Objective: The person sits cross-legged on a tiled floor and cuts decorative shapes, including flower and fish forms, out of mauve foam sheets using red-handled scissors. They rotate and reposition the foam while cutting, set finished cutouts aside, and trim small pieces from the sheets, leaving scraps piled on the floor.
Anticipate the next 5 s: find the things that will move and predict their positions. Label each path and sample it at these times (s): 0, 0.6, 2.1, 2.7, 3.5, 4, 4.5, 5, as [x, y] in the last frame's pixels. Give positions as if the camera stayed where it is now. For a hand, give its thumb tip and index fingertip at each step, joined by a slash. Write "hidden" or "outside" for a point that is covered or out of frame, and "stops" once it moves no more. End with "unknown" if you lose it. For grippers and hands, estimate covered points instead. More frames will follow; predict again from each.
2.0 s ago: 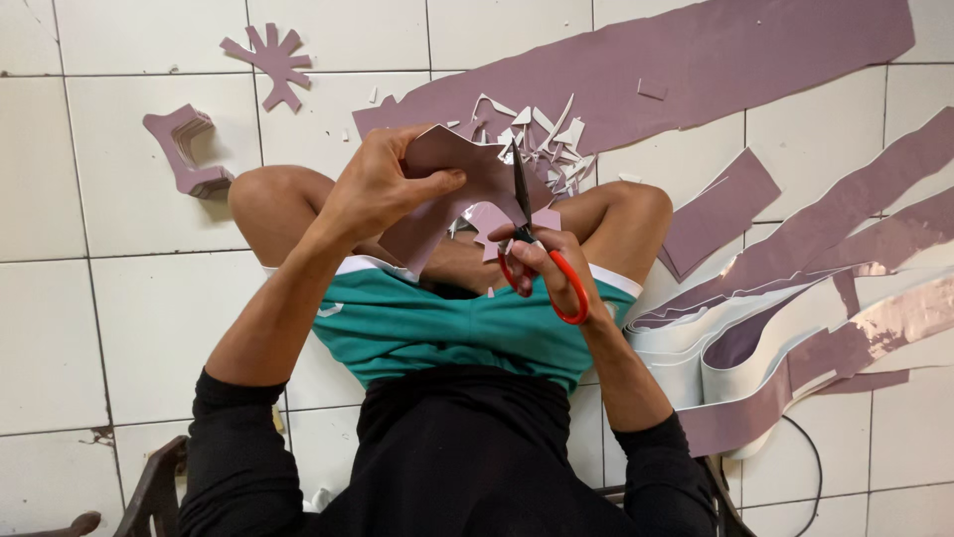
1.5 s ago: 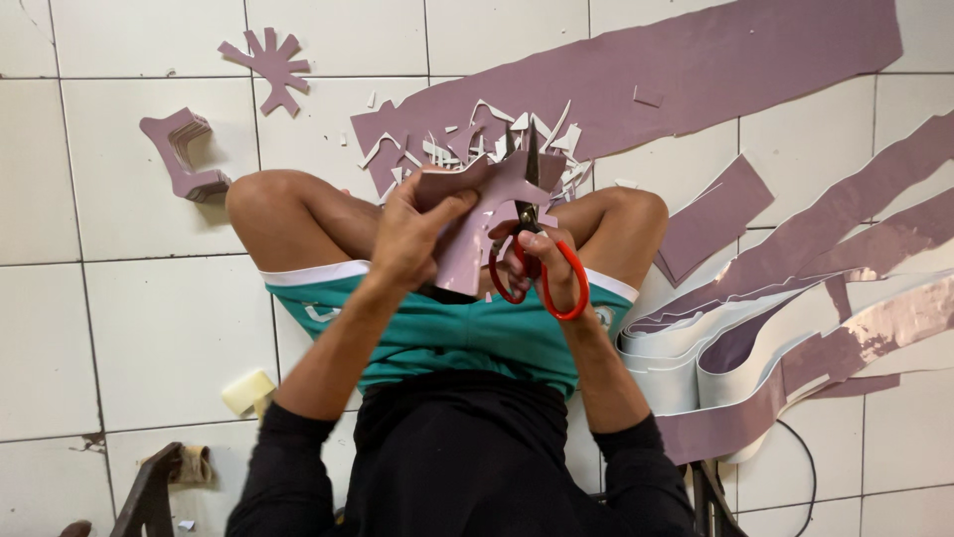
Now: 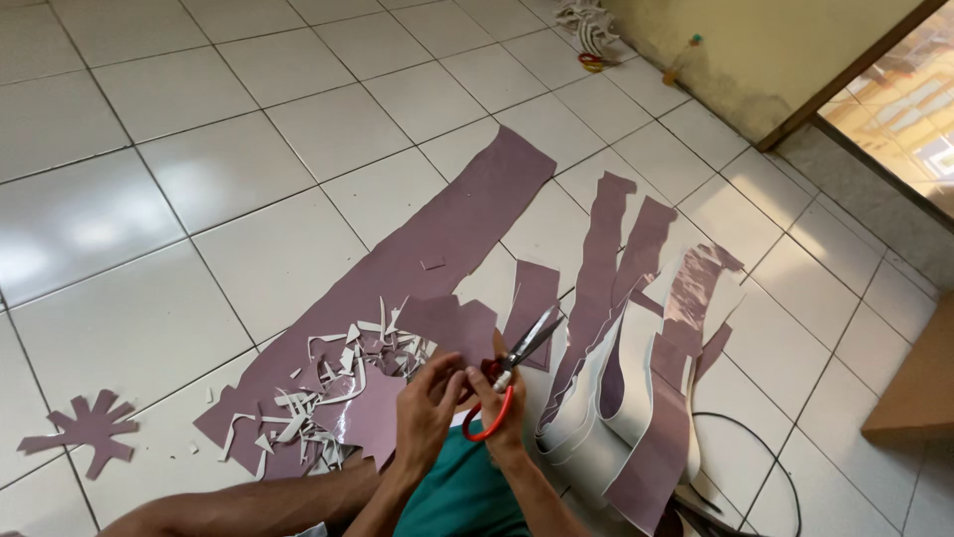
red-handled scissors: [502, 368] [429, 401] [398, 405] [407, 400] [404, 409] [405, 390] stops
mauve foam piece with petal-shaped cuts: [447, 331] [313, 339] [312, 310] [347, 330] [334, 363] [342, 364] [357, 368] [367, 367]
left hand: [461, 378]/[459, 357] [341, 387]/[325, 364] [331, 374]/[298, 332] [360, 385]/[340, 349] [306, 362]/[296, 347] [313, 398]/[291, 392] [334, 394]/[327, 383] [348, 403]/[336, 395]
right hand: [472, 368]/[483, 356] [406, 407]/[414, 381] [382, 413]/[389, 427] [388, 411]/[373, 406] [406, 419]/[389, 439] [408, 405]/[391, 422] [408, 401]/[393, 409] [398, 394]/[401, 426]

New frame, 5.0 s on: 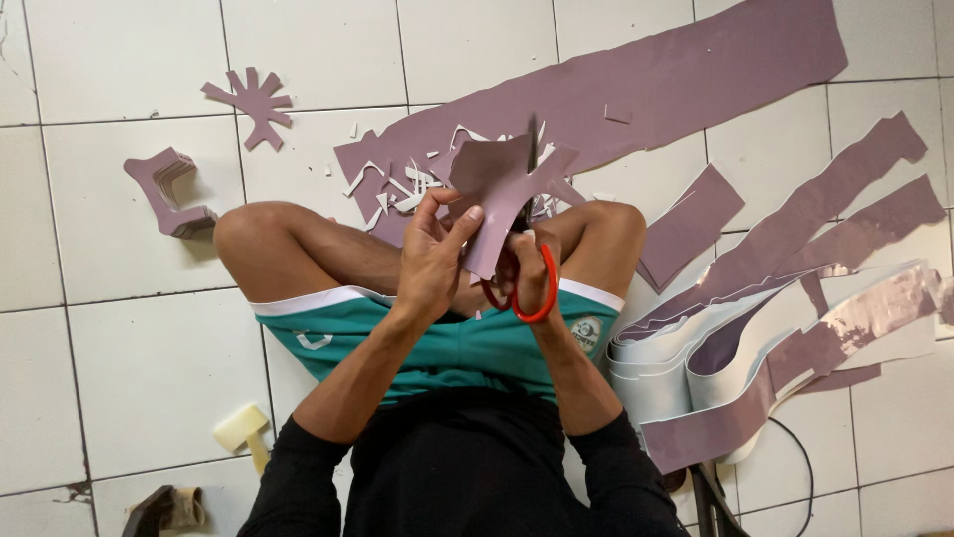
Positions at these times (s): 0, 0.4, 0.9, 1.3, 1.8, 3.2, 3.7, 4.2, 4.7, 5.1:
red-handled scissors: [526, 228] [566, 205] [528, 208] [497, 237] [498, 237] [515, 236] [519, 236] [519, 235] [530, 239] [503, 253]
mauve foam piece with petal-shaped cuts: [505, 189] [488, 200] [478, 121] [475, 116] [482, 117] [469, 183] [493, 198] [499, 197] [443, 202] [430, 202]
left hand: [472, 214]/[464, 200] [456, 193]/[465, 141] [469, 173]/[455, 144] [461, 178]/[447, 146] [467, 182]/[454, 149] [472, 201]/[462, 192] [450, 205]/[434, 191] [464, 220]/[448, 213] [431, 189]/[430, 188] [440, 201]/[447, 191]
right hand: [517, 232]/[505, 262] [532, 210]/[538, 195] [498, 221]/[508, 205] [487, 244]/[476, 235] [484, 243]/[480, 253] [515, 252]/[502, 273] [517, 245]/[489, 250] [511, 243]/[502, 262] [517, 244]/[502, 246] [492, 255]/[474, 249]

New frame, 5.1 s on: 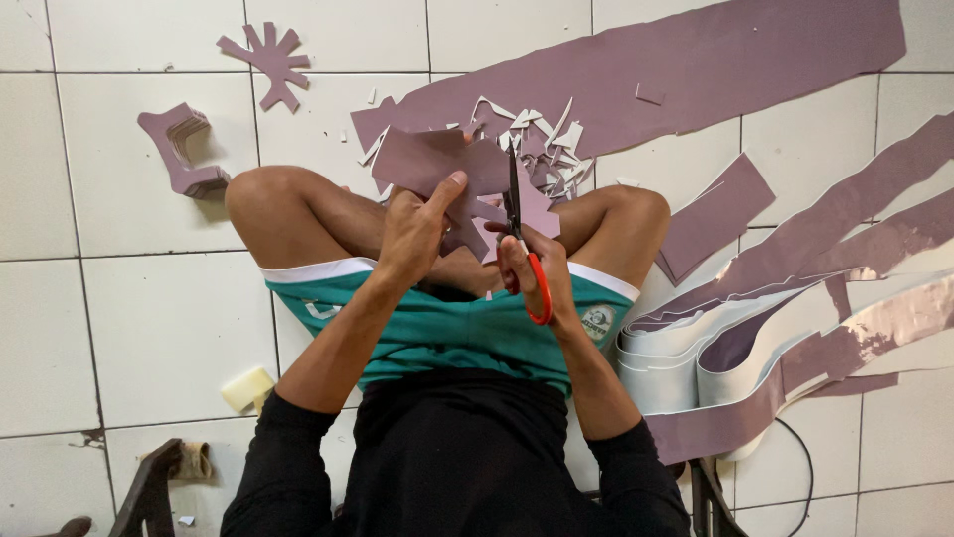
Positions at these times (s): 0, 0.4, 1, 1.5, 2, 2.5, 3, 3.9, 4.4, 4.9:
red-handled scissors: [519, 234] [549, 214] [526, 215] [508, 219] [513, 222] [512, 233] [520, 232] [529, 229] [523, 224] [576, 201]
mauve foam piece with petal-shaped cuts: [447, 176] [462, 172] [465, 95] [484, 98] [490, 101] [487, 120] [500, 153] [499, 183] [505, 181] [503, 190]
left hand: [458, 176]/[465, 165] [485, 187]/[470, 169] [466, 146]/[449, 111] [479, 161]/[463, 119] [486, 165]/[470, 124] [464, 133]/[453, 67] [482, 163]/[480, 121] [482, 192]/[479, 183] [490, 192]/[487, 184] [485, 190]/[489, 149]
right hand: [508, 235]/[488, 228] [530, 225]/[519, 229] [503, 222]/[508, 206] [497, 226]/[483, 216] [496, 228]/[495, 245] [498, 243]/[491, 244] [508, 239]/[499, 251] [529, 223]/[513, 239] [516, 225]/[511, 249] [546, 209]/[543, 194]

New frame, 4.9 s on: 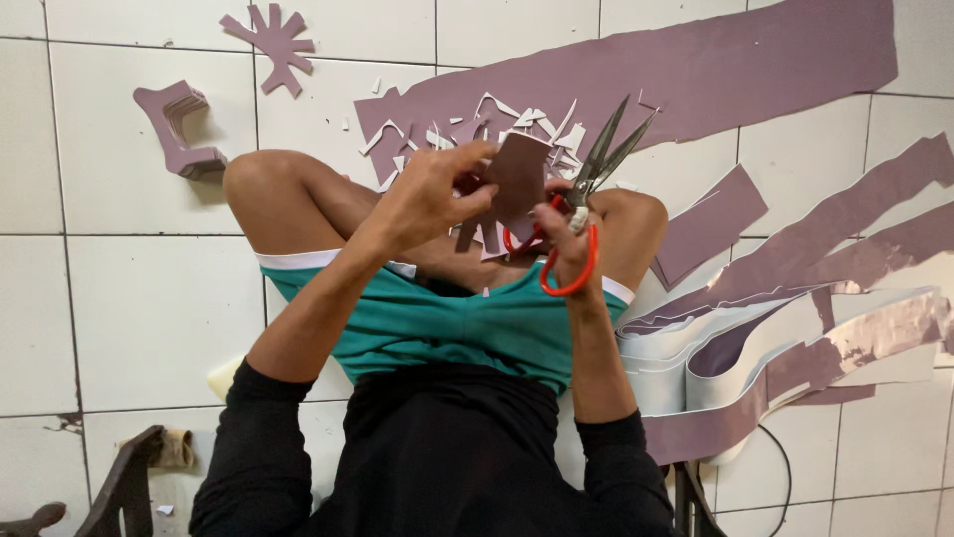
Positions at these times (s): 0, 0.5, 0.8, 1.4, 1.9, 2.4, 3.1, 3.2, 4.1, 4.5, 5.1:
red-handled scissors: [577, 201] [560, 187] [508, 226] [512, 218] [514, 224] [519, 225] [523, 226] [524, 221] [528, 220] [590, 187] [532, 206]
mauve foam piece with petal-shaped cuts: [505, 186] [495, 123] [467, 86] [487, 102] [493, 110] [505, 150] [509, 155] [508, 156] [516, 170] [515, 192] [467, 88]
left hand: [488, 186]/[494, 144] [488, 172]/[482, 137] [466, 139]/[448, 91] [485, 163]/[470, 112] [483, 165]/[435, 70] [481, 150]/[506, 119] [495, 153]/[491, 126] [493, 152]/[489, 129] [501, 174]/[489, 169] [499, 194]/[499, 162] [478, 128]/[461, 82]
right hand: [547, 208]/[544, 193] [518, 187]/[537, 166] [500, 232]/[486, 225] [500, 224]/[486, 221] [495, 227]/[497, 238] [505, 235]/[486, 218] [516, 236]/[483, 233] [519, 234]/[490, 234] [546, 222]/[506, 222] [562, 188]/[557, 179] [510, 220]/[516, 201]

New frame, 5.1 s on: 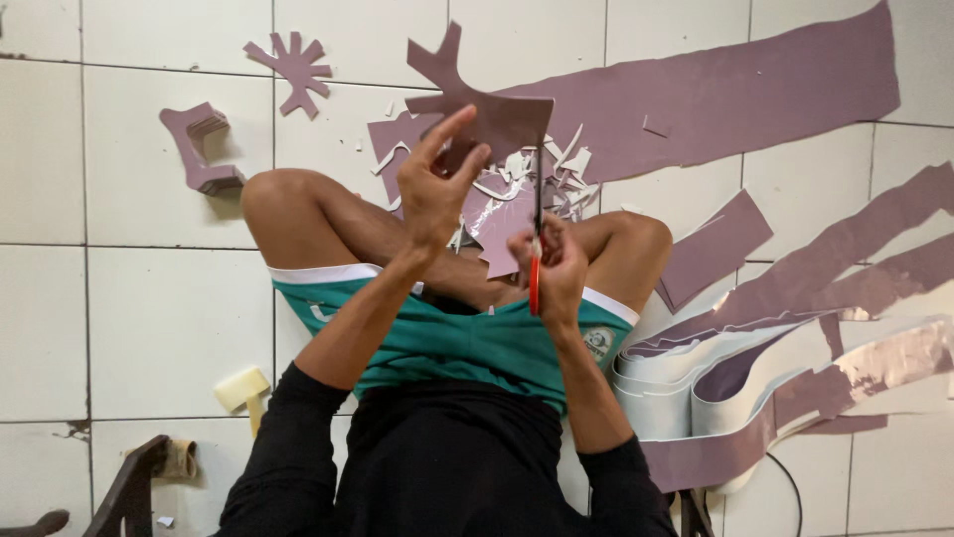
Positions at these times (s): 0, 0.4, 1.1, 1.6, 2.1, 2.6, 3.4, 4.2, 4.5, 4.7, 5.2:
red-handled scissors: [538, 227] [517, 235] [522, 239] [526, 240] [527, 242] [532, 237] [533, 251] [529, 251] [537, 250] [557, 222] [532, 218]
mauve foam piece with petal-shaped cuts: [477, 113] [485, 126] [492, 138] [504, 173] [503, 178] [504, 187] [515, 207] [478, 229] [467, 227] [508, 240] [460, 112]
left hand: [486, 151]/[471, 108] [493, 173]/[477, 125] [502, 183]/[487, 133] [489, 185]/[432, 107] [489, 186]/[477, 144] [478, 197]/[478, 180] [509, 194]/[500, 155] [474, 208]/[499, 192] [472, 213]/[497, 204] [491, 221]/[502, 201] [475, 155]/[460, 112]
right hand: [516, 240]/[522, 222] [506, 245]/[496, 235] [503, 248]/[505, 261] [510, 244]/[494, 231] [519, 251]/[497, 252] [532, 247]/[509, 246] [537, 242]/[503, 237] [515, 259]/[512, 254] [522, 252]/[517, 265] [525, 232]/[536, 212] [509, 228]/[526, 203]

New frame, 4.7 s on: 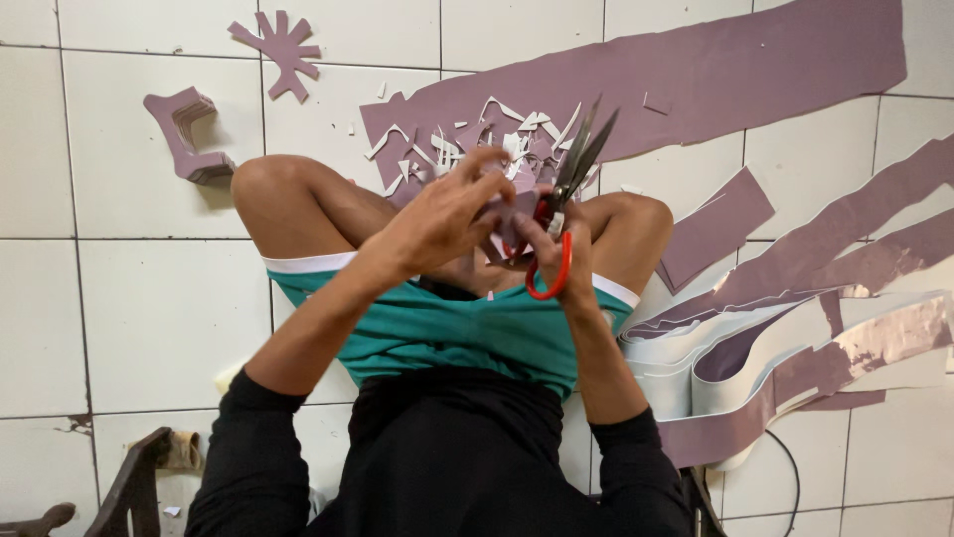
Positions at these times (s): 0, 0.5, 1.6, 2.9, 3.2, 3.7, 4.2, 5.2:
red-handled scissors: [556, 204] [530, 201] [512, 225] [523, 223] [529, 230] [525, 231] [524, 237] [475, 227]
mauve foam piece with petal-shaped cuts: [507, 224] [455, 91] [474, 110] [485, 174] [515, 195] [516, 200] [511, 203] [282, 50]
left hand: [488, 205]/[500, 184] [471, 136]/[454, 92] [486, 161]/[455, 92] [477, 187]/[474, 159] [458, 193]/[490, 190] [506, 181]/[501, 133] [504, 183]/[500, 132] [262, 16]/[240, 5]
right hand: [523, 215]/[534, 194] [507, 212]/[524, 185] [494, 230]/[492, 243] [521, 233]/[498, 242] [544, 222]/[511, 244] [523, 225]/[503, 245] [515, 224]/[499, 244] [461, 227]/[456, 247]

